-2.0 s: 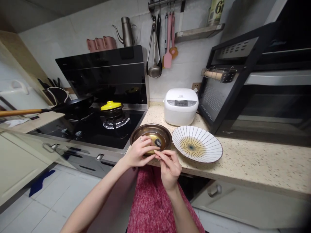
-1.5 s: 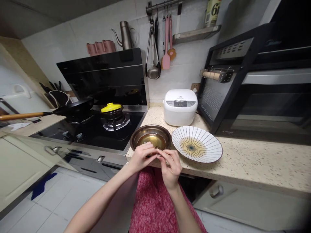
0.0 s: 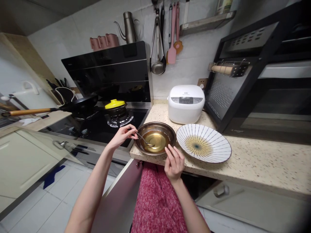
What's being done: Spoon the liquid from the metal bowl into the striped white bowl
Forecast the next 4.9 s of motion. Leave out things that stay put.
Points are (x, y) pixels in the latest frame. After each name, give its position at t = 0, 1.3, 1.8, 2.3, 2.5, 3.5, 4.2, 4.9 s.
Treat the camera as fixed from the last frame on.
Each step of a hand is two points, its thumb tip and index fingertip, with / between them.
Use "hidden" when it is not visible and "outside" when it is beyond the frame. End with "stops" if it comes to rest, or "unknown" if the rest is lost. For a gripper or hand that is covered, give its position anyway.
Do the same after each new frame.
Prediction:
metal spoon: (144, 140) (149, 133) (154, 133) (156, 138) (156, 137) (156, 137) (156, 137) (165, 131)
left hand: (137, 130)/(136, 132) (139, 134)/(140, 134) (141, 137)/(145, 137) (143, 139)/(147, 140) (143, 139)/(146, 140) (142, 136)/(146, 137) (142, 136)/(145, 136) (150, 132)/(153, 133)
right hand: (169, 157)/(166, 148) (170, 157)/(166, 148) (173, 158)/(168, 149) (173, 159)/(169, 150) (173, 159)/(169, 150) (179, 171)/(179, 158) stops

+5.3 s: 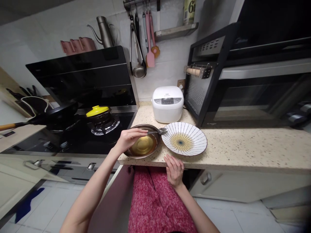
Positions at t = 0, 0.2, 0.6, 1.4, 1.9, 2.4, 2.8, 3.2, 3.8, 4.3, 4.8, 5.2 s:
metal spoon: (155, 132) (159, 134) (160, 136) (145, 139) (143, 139) (144, 139) stops
left hand: (143, 136)/(148, 136) (144, 137)/(151, 137) (144, 140)/(153, 137) (129, 140)/(135, 140) (134, 139)/(135, 138) (137, 137)/(137, 136) (136, 136)/(138, 133) (135, 135)/(137, 135) (136, 139)/(137, 140) (136, 137)/(136, 139) (134, 138)/(135, 140) (131, 137)/(133, 138)

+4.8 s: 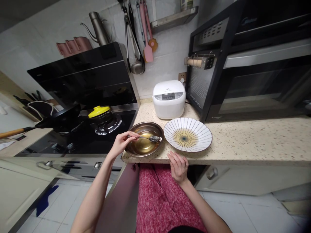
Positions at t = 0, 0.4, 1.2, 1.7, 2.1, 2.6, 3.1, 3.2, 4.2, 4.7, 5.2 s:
metal spoon: (148, 138) (148, 136) (155, 129) (160, 132) (149, 126) (143, 134) (143, 136) (143, 136) (148, 126) (156, 130) (157, 131)
left hand: (136, 137)/(137, 139) (133, 136)/(135, 137) (143, 134)/(146, 135) (149, 142)/(154, 143) (137, 130)/(140, 131) (134, 134)/(136, 135) (134, 135)/(135, 135) (133, 134)/(134, 135) (134, 129)/(135, 129) (143, 134)/(146, 135) (147, 141)/(152, 142)

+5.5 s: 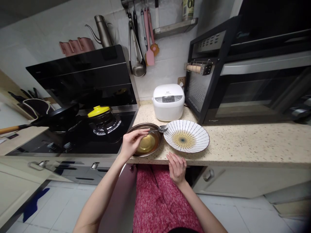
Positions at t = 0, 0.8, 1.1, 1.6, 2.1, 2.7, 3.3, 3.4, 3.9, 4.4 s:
metal spoon: (156, 131) (143, 135) (144, 136) (143, 136) (144, 133) (149, 129) (156, 132) stops
left hand: (146, 135)/(149, 135) (136, 134)/(137, 135) (136, 136)/(137, 136) (134, 136)/(136, 135) (133, 134)/(135, 133) (135, 132)/(137, 132) (145, 138)/(150, 138) (146, 139)/(151, 139) (146, 142)/(154, 142) (145, 136)/(149, 136)

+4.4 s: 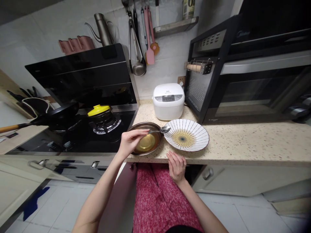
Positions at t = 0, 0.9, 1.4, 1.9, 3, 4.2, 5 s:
metal spoon: (158, 131) (144, 138) (143, 137) (143, 132) (157, 131) (150, 130) (146, 140)
left hand: (145, 135)/(149, 135) (137, 138)/(140, 137) (134, 137)/(136, 135) (132, 134)/(134, 133) (143, 135)/(148, 135) (139, 133)/(143, 132) (138, 143)/(142, 142)

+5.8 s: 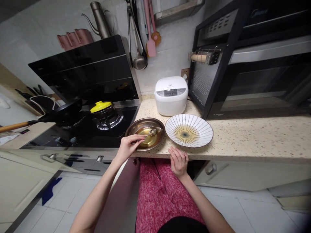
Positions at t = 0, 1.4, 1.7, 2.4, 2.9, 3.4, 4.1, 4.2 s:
metal spoon: (148, 135) (145, 134) (146, 136) (148, 136) (149, 136) (150, 132) (158, 128) (158, 128)
left hand: (144, 141)/(146, 140) (142, 133)/(142, 137) (140, 132)/(140, 137) (140, 134)/(141, 140) (141, 137)/(142, 142) (137, 136)/(140, 140) (149, 137)/(152, 140) (150, 139)/(154, 141)

